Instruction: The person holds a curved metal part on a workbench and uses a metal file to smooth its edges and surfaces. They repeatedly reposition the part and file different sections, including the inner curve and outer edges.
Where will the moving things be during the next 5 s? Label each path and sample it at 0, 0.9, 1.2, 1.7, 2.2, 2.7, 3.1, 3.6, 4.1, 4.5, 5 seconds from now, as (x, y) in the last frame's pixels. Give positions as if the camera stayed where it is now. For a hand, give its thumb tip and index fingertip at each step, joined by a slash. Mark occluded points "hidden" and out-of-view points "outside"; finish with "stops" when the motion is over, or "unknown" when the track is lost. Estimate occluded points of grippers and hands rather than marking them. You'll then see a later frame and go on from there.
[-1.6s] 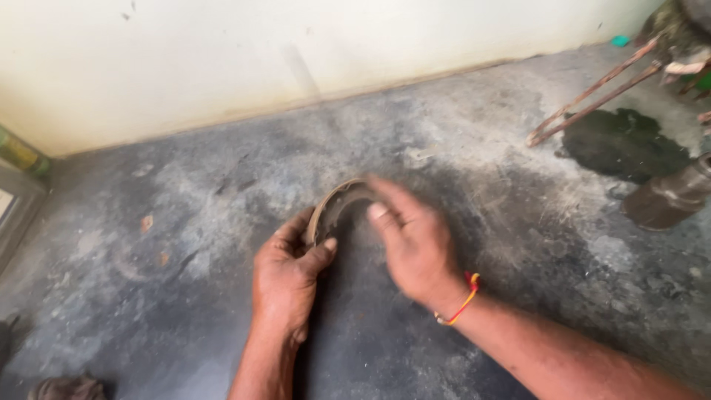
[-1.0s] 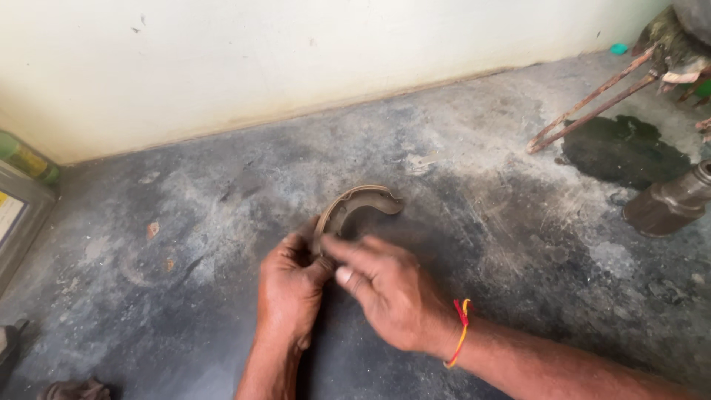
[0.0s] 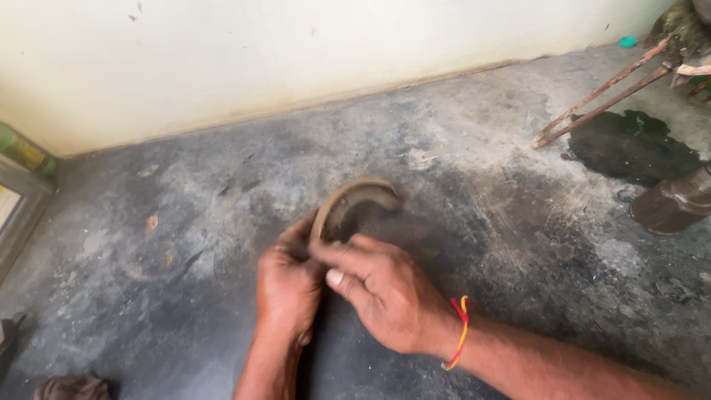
curved metal brake shoe: (341, 198) (331, 248) (340, 225) (330, 224) (327, 223) (317, 226) (317, 227) (319, 223) (320, 222) (319, 222) (322, 213)
flat metal file blade: (283, 229) (325, 175) (351, 160) (367, 150) (346, 165) hidden hidden hidden (305, 220) (326, 184) (351, 139)
left hand: (339, 244)/(323, 210) (313, 222)/(323, 204) (358, 235)/(346, 206) (329, 236)/(338, 206) (316, 221)/(326, 206) (293, 225)/(323, 212) (295, 226)/(327, 208) (296, 223)/(327, 211) (295, 222)/(327, 211) (296, 223)/(328, 209) (332, 241)/(317, 214)
right hand: (341, 270)/(329, 241) (355, 239)/(339, 223) (374, 222)/(359, 196) (391, 203)/(381, 176) (380, 209)/(378, 183) (354, 241)/(338, 218) (344, 254)/(330, 229) (334, 267)/(320, 238) (349, 263)/(337, 236) (349, 269)/(333, 241) (405, 186)/(400, 160)

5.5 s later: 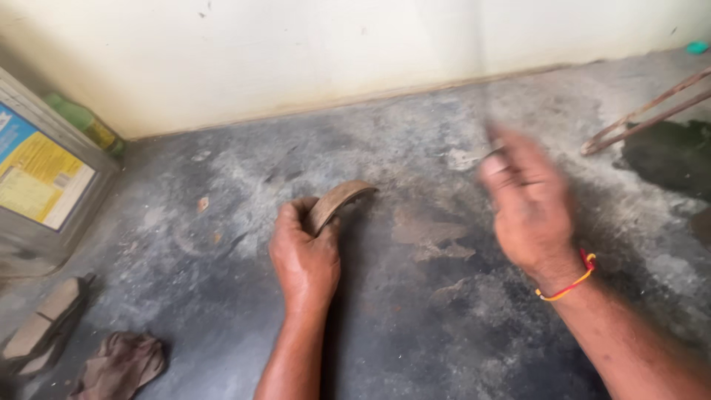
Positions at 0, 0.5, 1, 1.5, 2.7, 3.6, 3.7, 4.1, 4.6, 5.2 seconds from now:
curved metal brake shoe: (333, 201) (330, 197) (325, 195) (342, 214) (340, 217) (371, 218) (371, 219) (369, 223) (375, 218) (372, 223)
flat metal file blade: (487, 89) (441, 125) (403, 156) (387, 133) (384, 192) (386, 168) (392, 172) (379, 180) (333, 205) (376, 173)
left hand: (329, 216)/(309, 205) (333, 213)/(313, 203) (332, 219)/(308, 208) (347, 247)/(328, 232) (347, 248)/(321, 252) (370, 253)/(345, 258) (371, 252)/(344, 259) (371, 250)/(341, 258) (373, 254)/(352, 246) (374, 256)/(347, 265)
right hand: (491, 162)/(485, 130) (462, 186)/(447, 164) (457, 201)/(447, 183) (458, 195)/(444, 170) (457, 230)/(443, 213) (422, 211)/(422, 190) (419, 213)/(423, 189) (422, 226)/(420, 207) (391, 244)/(388, 216) (418, 215)/(421, 193)

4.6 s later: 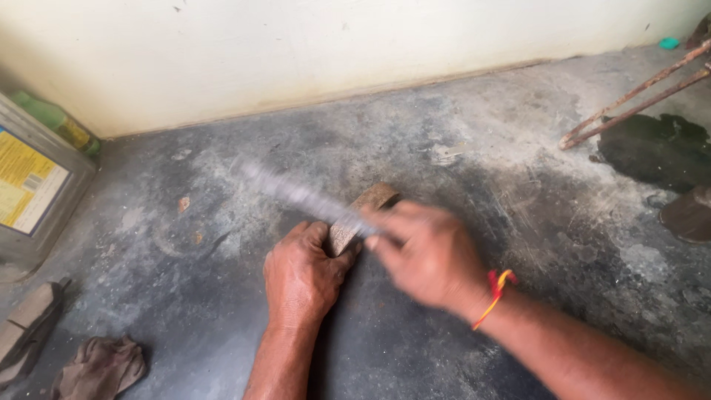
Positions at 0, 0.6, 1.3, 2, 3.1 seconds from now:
curved metal brake shoe: (358, 216) (354, 221) (352, 223) (347, 226) (356, 204)
flat metal file blade: (314, 203) (358, 170) (332, 170) (316, 180) (297, 194)
left hand: (356, 252)/(335, 244) (358, 254)/(331, 263) (357, 252)/(337, 254) (366, 255)/(341, 255) (369, 243)/(346, 230)
right hand: (373, 241)/(370, 213) (400, 211)/(403, 189) (390, 217)/(390, 192) (376, 225)/(373, 200) (378, 242)/(372, 214)

